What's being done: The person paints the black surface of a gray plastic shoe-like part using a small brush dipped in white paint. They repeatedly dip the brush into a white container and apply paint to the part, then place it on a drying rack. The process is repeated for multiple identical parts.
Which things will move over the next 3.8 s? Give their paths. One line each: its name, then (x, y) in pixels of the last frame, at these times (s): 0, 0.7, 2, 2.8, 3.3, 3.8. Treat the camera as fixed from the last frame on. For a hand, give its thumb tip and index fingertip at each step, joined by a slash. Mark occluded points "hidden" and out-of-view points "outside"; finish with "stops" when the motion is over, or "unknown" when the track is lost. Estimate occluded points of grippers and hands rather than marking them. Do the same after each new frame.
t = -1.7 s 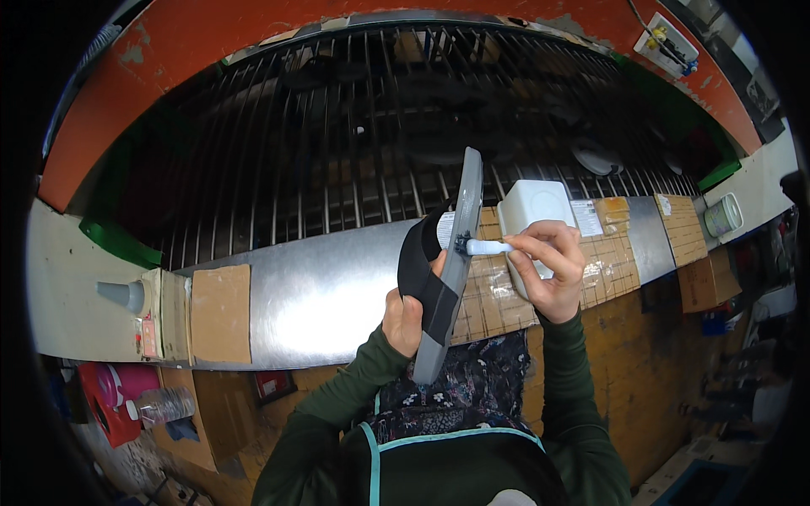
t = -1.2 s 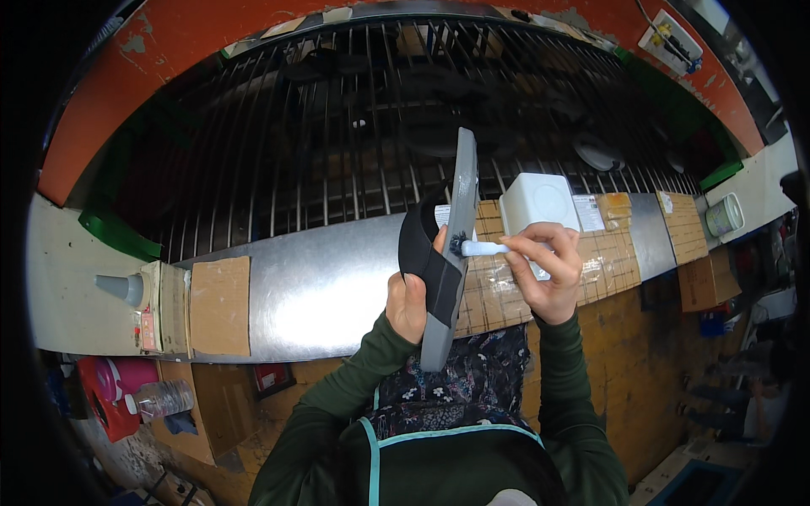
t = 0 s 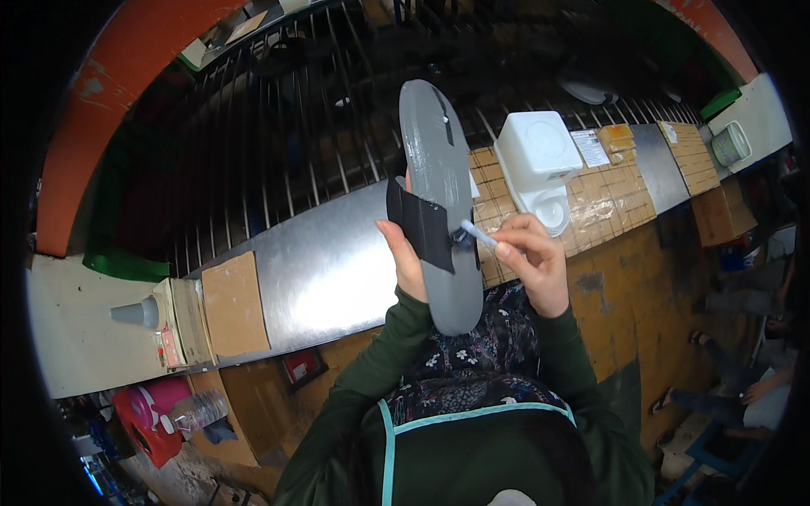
gray sandal with black strap: (439, 209) (461, 214) (466, 207) (450, 197) (413, 204) (356, 188)
small white brush with black bristles: (489, 240) (509, 224) (513, 236) (511, 214) (459, 165) (540, 172)
left hand: (369, 222)/(418, 175) (427, 230)/(440, 177) (426, 210)/(450, 166) (387, 203)/(440, 150) (338, 215)/(369, 165) (351, 229)/(366, 166)
right hand: (497, 246)/(490, 234) (515, 235)/(517, 218) (520, 246)/(522, 230) (516, 230)/(519, 211) (473, 179)/(470, 160) (543, 195)/(536, 175)

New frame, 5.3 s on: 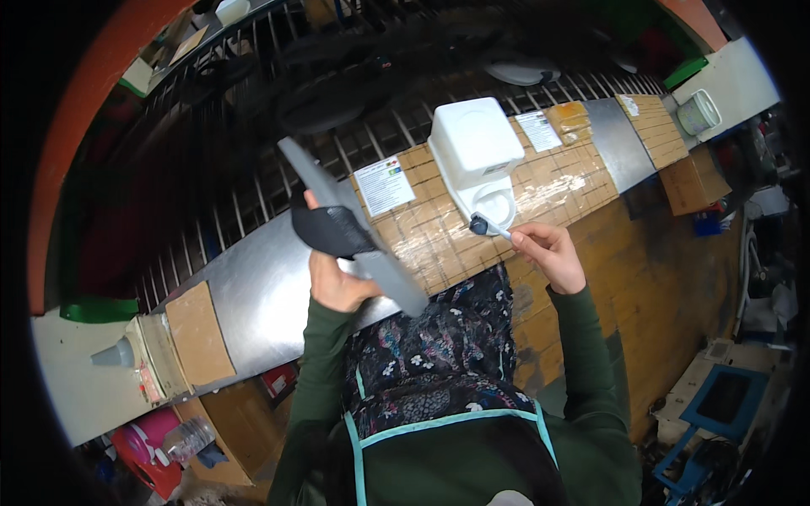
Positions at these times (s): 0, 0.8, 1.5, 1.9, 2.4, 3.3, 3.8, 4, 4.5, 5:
gray sandal with black strap: (349, 229) (353, 219) (360, 219) (353, 217) (338, 212) (315, 199) (326, 194) (339, 192) (355, 210) (393, 252)
small white brush with black bristles: (505, 234) (448, 255) (439, 239) (435, 241) (433, 247) (422, 244) (427, 229) (422, 222) (400, 213) (384, 213)
left hand: (393, 276)/(314, 193) (413, 304)/(333, 191) (412, 307)/(339, 186) (407, 305)/(327, 181) (395, 294)/(306, 175) (362, 237)/(277, 160) (342, 218)/(291, 153) (332, 206)/(302, 151) (302, 209)/(376, 180) (320, 227)/(407, 216)
right hand: (512, 238)/(508, 237) (466, 260)/(459, 248) (457, 247)/(454, 227) (452, 245)/(444, 228) (454, 250)/(445, 234) (440, 248)/(431, 231) (442, 232)/(431, 217) (440, 228)/(429, 210) (421, 216)/(402, 201) (409, 208)/(385, 197)

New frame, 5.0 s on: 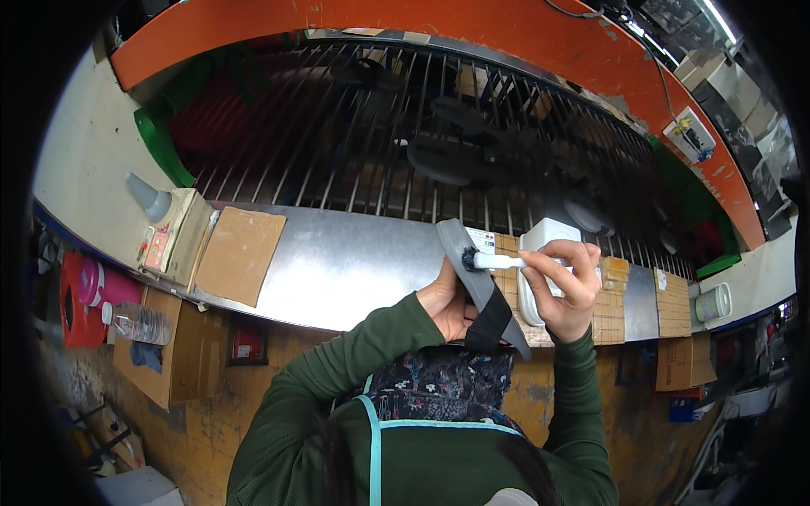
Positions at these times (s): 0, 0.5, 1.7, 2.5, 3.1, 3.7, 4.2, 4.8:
gray sandal with black strap: (485, 293) (484, 312) (481, 319) (478, 316) (466, 321) (426, 279) (435, 241) (414, 254)
small white brush with black bristles: (513, 262) (506, 269) (506, 280) (514, 293) (486, 289) (556, 313) (537, 333) (558, 325)
left hand: (450, 246)/(503, 276) (442, 246)/(509, 287) (445, 250)/(501, 289) (451, 258)/(502, 292) (466, 287)/(486, 272) (387, 248)/(414, 240) (432, 263)/(410, 228) (385, 257)/(391, 232)
right hand: (524, 268)/(525, 252) (517, 275)/(518, 259) (517, 284)/(518, 271) (524, 292)/(525, 279) (497, 289)/(495, 275) (535, 329)/(535, 296) (515, 336)/(531, 313) (560, 328)/(561, 327)

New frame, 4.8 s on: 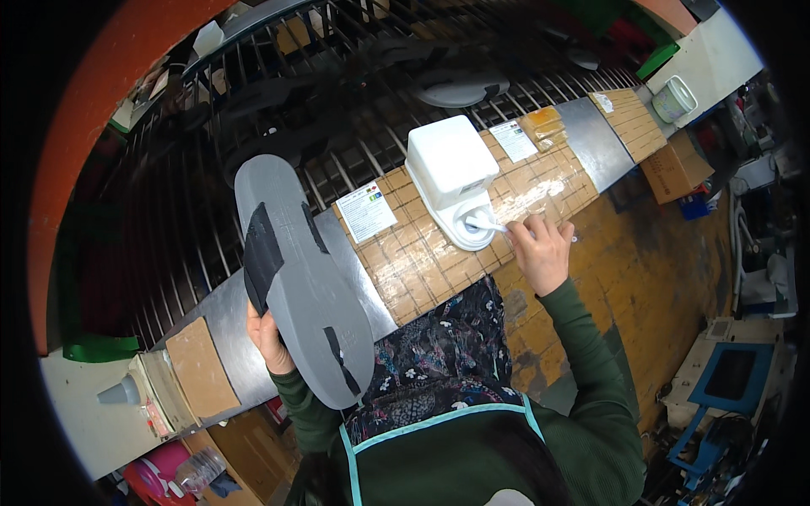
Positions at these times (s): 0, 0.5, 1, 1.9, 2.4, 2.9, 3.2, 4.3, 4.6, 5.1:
gray sandal with black strap: (301, 278) (352, 268) (346, 258) (349, 264) (351, 264) (348, 263) (342, 260) (341, 256) (336, 254) (326, 249)
small white brush with black bristles: (509, 229) (492, 238) (406, 265) (384, 213) (391, 207) (394, 222) (395, 234) (394, 232) (397, 242) (395, 252)
left hand: (275, 309)/(268, 273) (330, 292)/(317, 262) (354, 298)/(331, 278) (361, 313)/(335, 293) (362, 312)/(335, 294) (361, 311)/(334, 293) (353, 307)/(327, 289) (349, 303)/(322, 286) (345, 300)/(319, 283) (335, 295)/(308, 277)
right hand: (513, 231)/(514, 229) (500, 240)/(494, 247) (417, 273)/(413, 259) (403, 220)/(396, 202) (410, 215)/(405, 199) (413, 224)/(407, 207) (419, 233)/(409, 220) (423, 230)/(413, 216) (418, 240)/(412, 226) (416, 250)/(408, 235)

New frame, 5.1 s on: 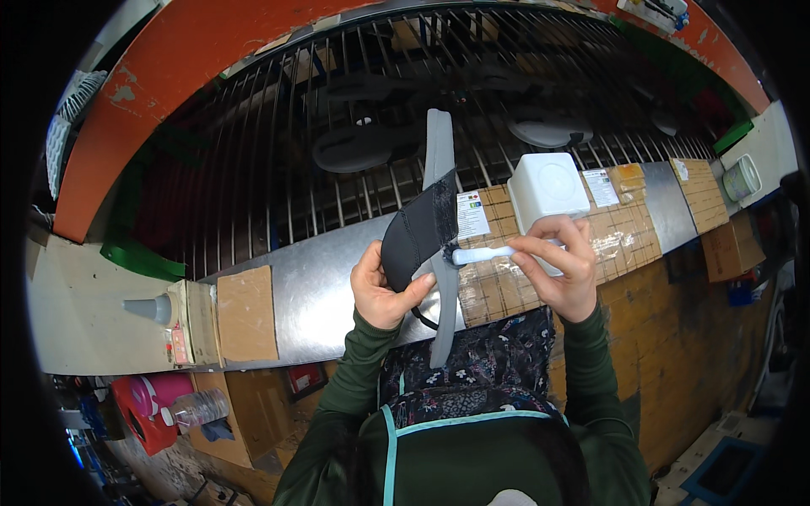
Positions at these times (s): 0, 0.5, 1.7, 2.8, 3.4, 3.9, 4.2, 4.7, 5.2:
gray sandal with black strap: (434, 234) (421, 222) (410, 235) (391, 219) (390, 212) (383, 205) (387, 205) (418, 209) (446, 215)
small white brush with black bristles: (496, 253) (490, 261) (480, 277) (491, 267) (495, 265) (499, 270) (503, 267) (509, 249) (507, 229)
left hand: (430, 277)/(408, 254) (419, 257)/(396, 237) (407, 261)/(375, 217) (418, 252)/(373, 229) (417, 249)/(372, 227) (405, 232)/(362, 216) (398, 221)/(366, 210) (415, 206)/(403, 198) (425, 194)/(428, 198)
right hand: (514, 256)/(512, 241) (508, 266)/(507, 251) (490, 266)/(481, 253) (502, 275)/(499, 262) (506, 275)/(505, 257) (510, 280)/(510, 262) (515, 276)/(516, 260) (523, 256)/(521, 241) (526, 237)/(522, 220)

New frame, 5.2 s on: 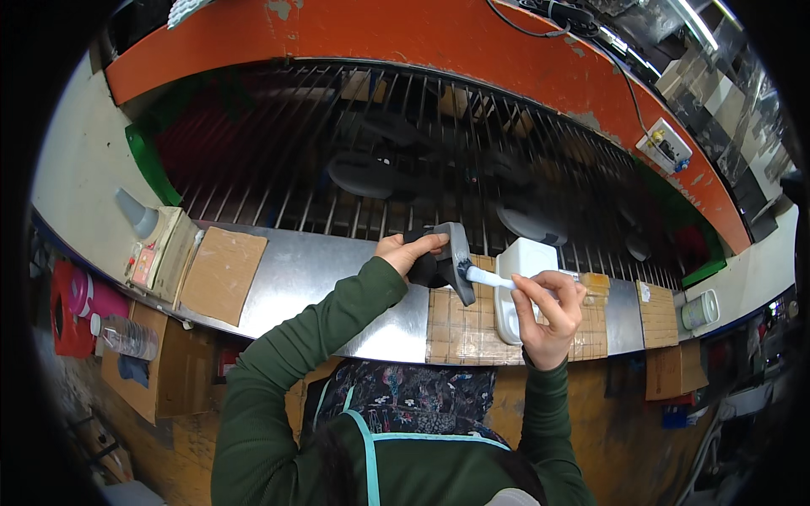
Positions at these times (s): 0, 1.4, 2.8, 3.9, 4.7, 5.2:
gray sandal with black strap: (449, 259) (389, 246) (361, 247) (215, 175) hidden hidden
small white brush with black bristles: (502, 281) (429, 287) (421, 268) (475, 322) (605, 352) (594, 356)
left hand: (441, 236)/(438, 241) (358, 246)/(379, 226) (335, 275)/(335, 248) (218, 170)/(206, 173) (392, 121)/(381, 108) (379, 79)/(366, 63)
right hand: (513, 292)/(517, 277) (433, 307)/(438, 287) (434, 284)/(433, 266) (474, 329)/(476, 324) (606, 358)/(609, 346) (595, 360)/(599, 348)

